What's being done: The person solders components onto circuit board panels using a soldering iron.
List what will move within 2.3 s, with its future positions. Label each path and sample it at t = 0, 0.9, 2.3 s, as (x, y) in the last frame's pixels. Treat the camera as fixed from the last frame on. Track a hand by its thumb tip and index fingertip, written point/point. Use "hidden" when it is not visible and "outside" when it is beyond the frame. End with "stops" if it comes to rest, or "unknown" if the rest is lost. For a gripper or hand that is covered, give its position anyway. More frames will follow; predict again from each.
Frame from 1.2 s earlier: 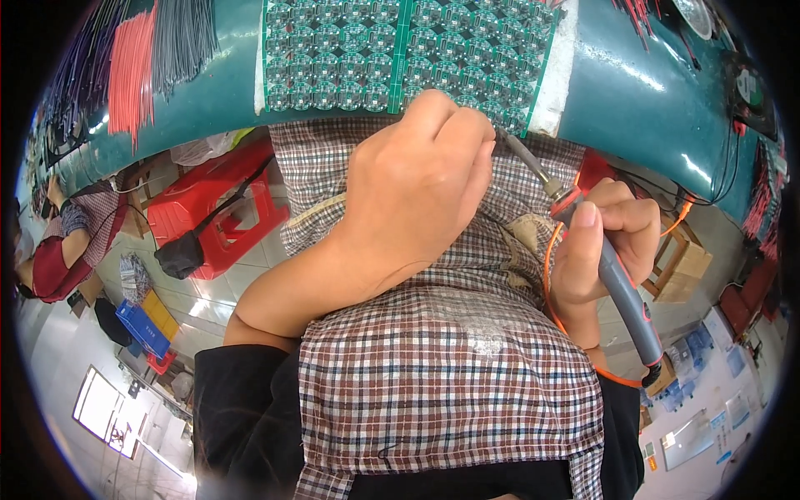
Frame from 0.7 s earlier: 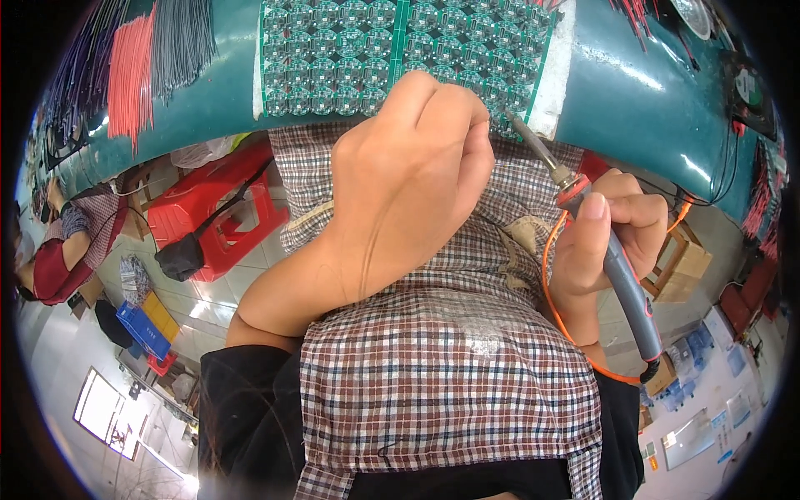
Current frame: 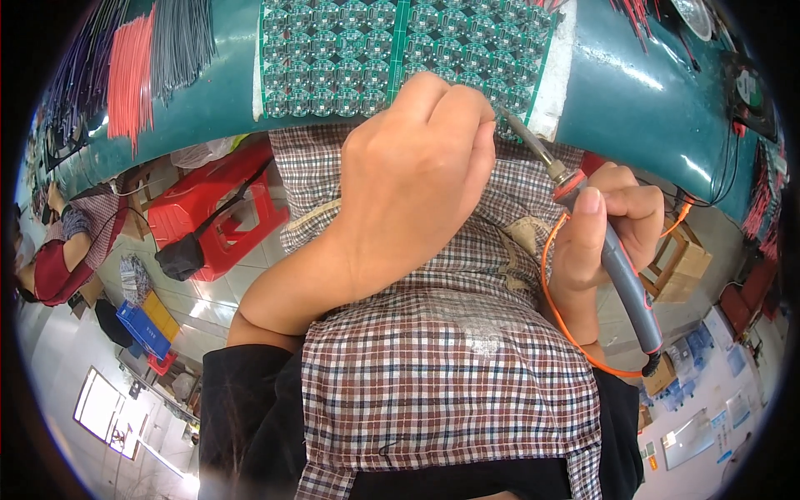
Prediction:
gray soldering iron with orange cord: (590, 215) (597, 218) (602, 196)
left hand: (478, 131)/(473, 128) (481, 131)/(473, 126) (473, 97)/(475, 93)
right hand: (583, 190)/(608, 205) (600, 191)/(611, 210) (590, 167)/(617, 183)

